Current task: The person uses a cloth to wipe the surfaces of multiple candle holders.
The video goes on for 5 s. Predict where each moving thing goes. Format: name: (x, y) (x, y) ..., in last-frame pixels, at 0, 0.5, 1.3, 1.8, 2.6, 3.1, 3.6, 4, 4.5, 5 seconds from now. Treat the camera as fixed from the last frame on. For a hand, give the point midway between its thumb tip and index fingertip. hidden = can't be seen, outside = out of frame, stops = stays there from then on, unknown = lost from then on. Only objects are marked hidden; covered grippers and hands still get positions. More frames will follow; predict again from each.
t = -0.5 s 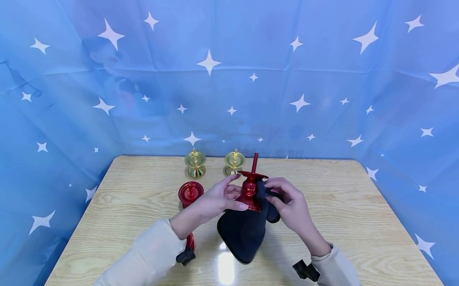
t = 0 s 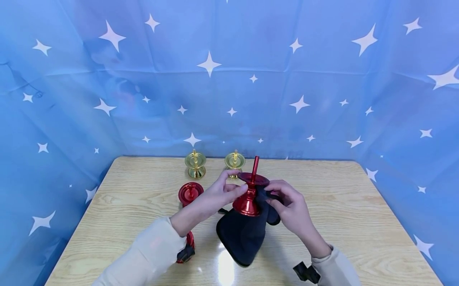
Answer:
red candle holder: (250, 193) (249, 196) (240, 185) (208, 159) (172, 155) (163, 165) (166, 169) (165, 168) stops
dark cloth: (246, 230) (247, 231) (247, 226) (256, 220) (274, 207) (275, 207) (274, 207) (274, 207) (280, 194) (298, 164)
left hand: (249, 179) (244, 180) (235, 176) (200, 154) (164, 154) (158, 164) (160, 169) (159, 168) (157, 167) (155, 165)
right hand: (273, 195) (271, 198) (269, 198) (285, 191) (299, 177) (299, 178) (298, 179) (299, 177) (304, 162) (323, 133)

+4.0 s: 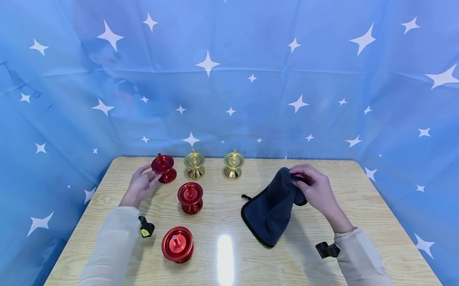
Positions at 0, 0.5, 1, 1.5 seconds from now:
dark cloth: (273, 207) (279, 194) (297, 163) (291, 177)
right hand: (298, 177) (303, 161) (321, 132) (299, 161)

